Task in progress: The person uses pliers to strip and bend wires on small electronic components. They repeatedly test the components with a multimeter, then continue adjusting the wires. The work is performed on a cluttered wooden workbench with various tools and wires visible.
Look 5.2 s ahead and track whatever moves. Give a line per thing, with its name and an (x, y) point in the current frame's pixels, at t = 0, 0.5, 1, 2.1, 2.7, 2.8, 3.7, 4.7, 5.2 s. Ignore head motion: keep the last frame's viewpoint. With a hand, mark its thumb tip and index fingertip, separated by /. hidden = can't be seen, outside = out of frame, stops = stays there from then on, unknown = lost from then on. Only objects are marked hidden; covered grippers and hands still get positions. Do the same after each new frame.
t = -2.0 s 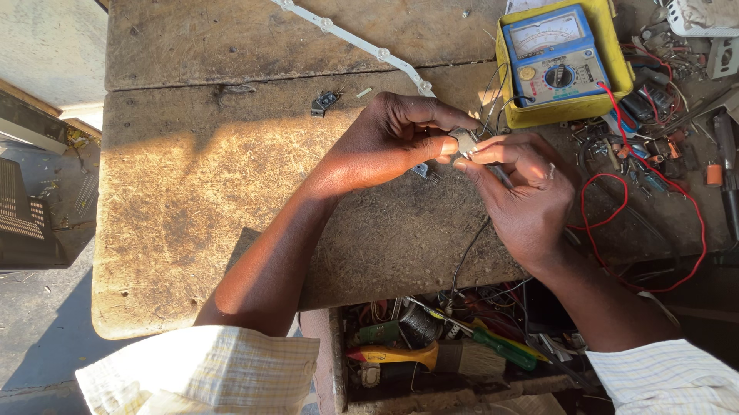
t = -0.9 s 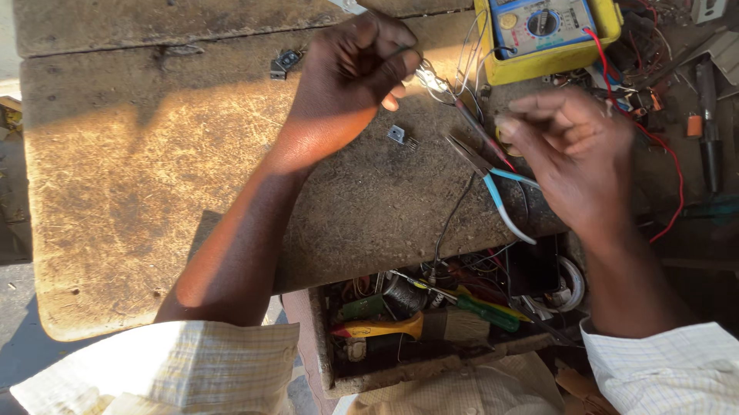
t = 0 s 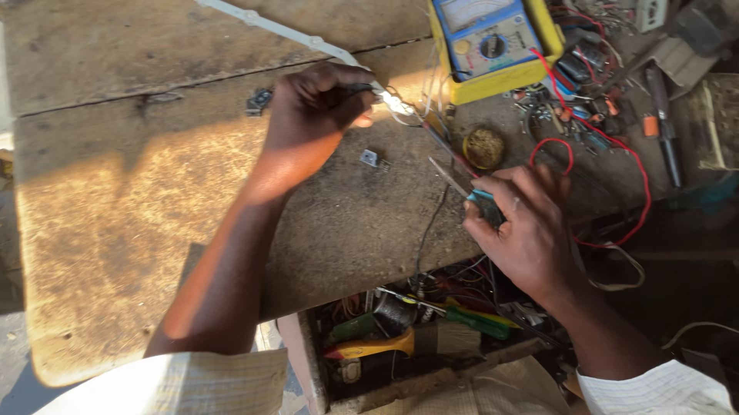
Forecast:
blue-handled long-nose pliers: (475, 194) (581, 146) stops
small grey metal switch with pins: (363, 88) (357, 86) (352, 87) (388, 112) (397, 113) (397, 114) (398, 116) (398, 118) (402, 121)
red multimeter probe: (449, 149) (449, 149) hidden hidden hidden hidden hidden (457, 111) (438, 133)
black multimeter probe: hidden hidden (441, 131) (458, 142) (453, 145) (453, 146) (452, 150) (423, 140) (430, 145)
left hand: (369, 97)/(374, 86) (371, 98)/(372, 78) (365, 98)/(368, 84) (405, 128)/(405, 102) (409, 131)/(411, 110) (411, 131)/(411, 110) (411, 131)/(414, 112) (413, 131)/(412, 111) (416, 136)/(420, 113)
right hand: (473, 207)/(480, 184) (564, 150)/(579, 139) (451, 153)/(455, 130) (439, 141)/(445, 136) (434, 142)/(440, 132) (432, 143)/(438, 133) (428, 147)/(433, 136) (445, 136)/(452, 108) (437, 134)/(434, 119)

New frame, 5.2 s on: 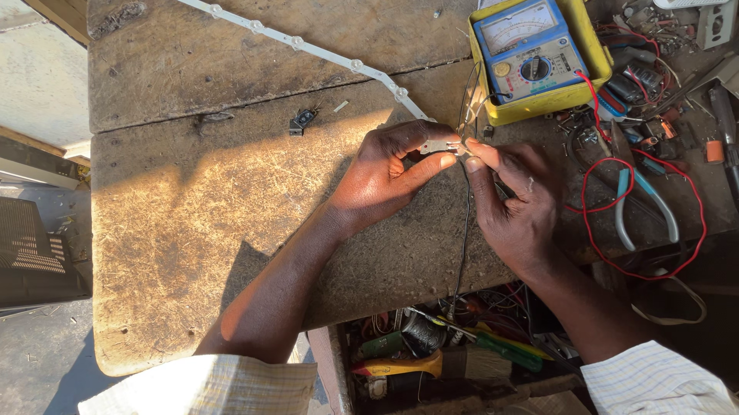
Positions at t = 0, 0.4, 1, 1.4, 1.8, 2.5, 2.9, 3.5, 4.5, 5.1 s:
red multimeter probe: (476, 159) (473, 164) (475, 161) (472, 164) (472, 161) (467, 181) (468, 186) (482, 178) (493, 178) (495, 175)
right hand: (474, 159)/(471, 145) (473, 164)/(471, 149) (477, 162)/(475, 146) (473, 164)/(472, 145) (476, 161)/(476, 143) (465, 181)/(466, 168) (454, 187)/(457, 165) (463, 173)/(467, 153) (478, 167)/(480, 154) (480, 166)/(480, 153)

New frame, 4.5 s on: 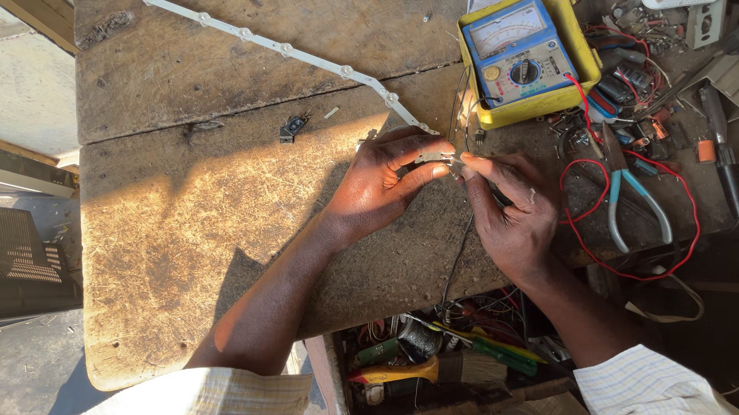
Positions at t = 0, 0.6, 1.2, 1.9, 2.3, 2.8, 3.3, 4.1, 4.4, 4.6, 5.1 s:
blue-handled long-nose pliers: (620, 173) (620, 173) (620, 173) (620, 173) (620, 173) (625, 178) outside (484, 148) (459, 155) stops
small grey metal switch with pins: (434, 158) (435, 159) (435, 162) (429, 143) (390, 114) (396, 118) (397, 123) (391, 106) (395, 107) (396, 111) (396, 117)
red multimeter probe: (485, 182) (487, 180) (486, 179) (475, 179) (446, 192) stops
black multimeter probe: (462, 176) (461, 180) (462, 181) (445, 173) stops
left hand: (445, 175)/(449, 146) (445, 176)/(450, 146) (447, 179)/(453, 149) (432, 157)/(437, 141) (403, 126)/(408, 100) (401, 128)/(413, 100) (403, 130)/(409, 119) (383, 118)/(388, 106) (382, 118)/(389, 104) (384, 120)/(391, 107) (395, 125)/(398, 117)
right hand: (468, 173)/(470, 160) (470, 172)/(470, 159) (471, 171)/(471, 157) (465, 174)/(464, 162) (506, 160)/(537, 127) (600, 215)/(642, 177) outside/(724, 189) (479, 178)/(476, 141) (455, 185)/(462, 144) (448, 183)/(453, 146) (449, 180)/(456, 146)

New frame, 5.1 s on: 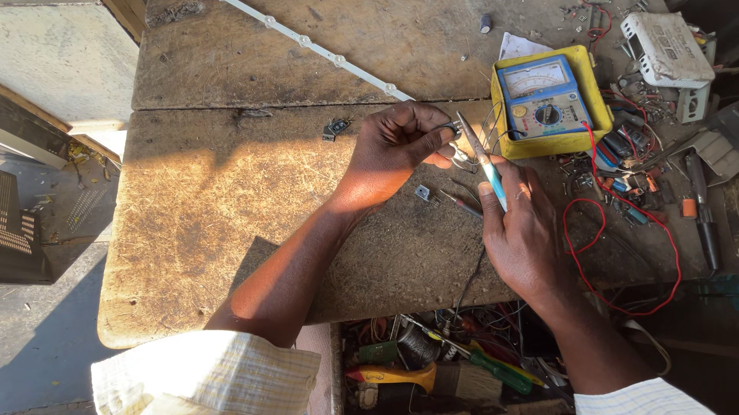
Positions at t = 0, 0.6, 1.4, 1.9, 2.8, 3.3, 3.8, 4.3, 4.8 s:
blue-handled long-nose pliers: (490, 169) (490, 173) (484, 178) (490, 176) (493, 179) (491, 183) (487, 187) (511, 185) (515, 180)
small grey metal switch with pins: (448, 128) (451, 131) (450, 138) (452, 134) (455, 132) (458, 136) (459, 137) (458, 124) (462, 151)
left hand: (445, 134)/(449, 128) (452, 143)/(456, 145) (458, 154)/(453, 134) (459, 144)/(463, 132) (454, 139)/(465, 137) (448, 143)/(461, 142) (451, 143)/(463, 141) (452, 139)/(465, 119) (456, 152)/(465, 139)
right hand: (484, 190)/(493, 161) (477, 185)/(492, 171) (472, 191)/(482, 183) (480, 192)/(492, 172) (484, 194)/(494, 172) (508, 199)/(474, 199) (500, 206)/(470, 197) (511, 205)/(497, 181) (520, 218)/(520, 163)

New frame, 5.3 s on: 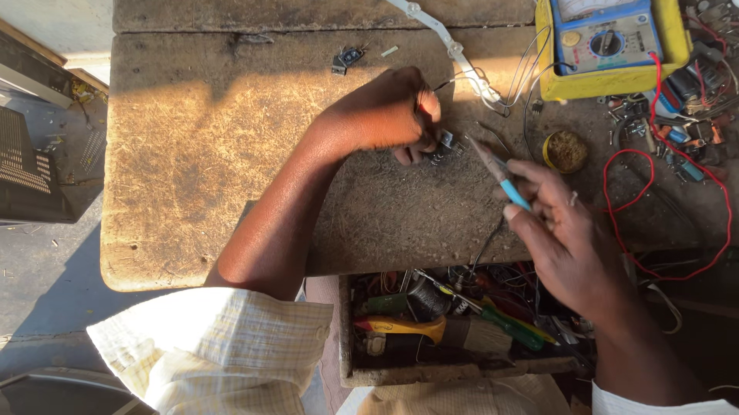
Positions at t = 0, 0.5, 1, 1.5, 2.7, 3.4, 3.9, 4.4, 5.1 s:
blue-handled long-nose pliers: (506, 182) (475, 199) (466, 192) (458, 199) (450, 199) (445, 198) (446, 194) (450, 195) (539, 195)
small grey metal switch with pins: (435, 153) (422, 156) (417, 155) (416, 157) (413, 157) (410, 157) (411, 157) (415, 156) (420, 151)
left hand: (435, 133)/(427, 139) (417, 145)/(411, 118) (409, 145)/(402, 128) (411, 145)/(407, 108) (410, 144)/(404, 130) (411, 145)/(408, 121) (413, 140)/(411, 131) (417, 142)/(408, 125) (432, 124)/(425, 119)
right hand: (512, 214)/(512, 171) (479, 237)/(478, 191) (463, 229)/(465, 185) (448, 233)/(452, 186) (434, 240)/(443, 190) (431, 238)/(439, 188) (436, 231)/(444, 184) (437, 230)/(448, 183) (529, 229)/(540, 197)

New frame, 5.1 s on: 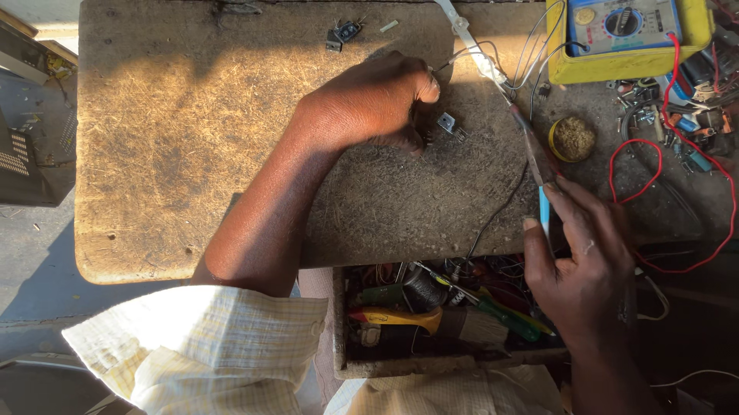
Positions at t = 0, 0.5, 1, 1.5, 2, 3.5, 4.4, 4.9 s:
blue-handled long-nose pliers: (544, 184) (520, 174) stops
small grey metal switch with pins: (420, 136) (450, 132) (515, 109) (571, 132) (577, 134) (499, 119) (541, 178) hidden
small black switch component: (343, 36) (343, 36) hidden hidden hidden (498, 108) (541, 171) hidden
left hand: (434, 107)/(427, 101) (446, 123)/(441, 124) (423, 1)/(428, 22) (357, 29)/(334, 9) outside/(321, 9) (488, 103)/(490, 94) (489, 159)/(507, 124) outside/(472, 3)
right hand: (534, 221)/(549, 187) (503, 202)/(527, 157) (531, 116)/(533, 83) (574, 144)/(581, 127) (584, 144)/(587, 130) (489, 137)/(515, 81) (519, 192)/(552, 153) outside

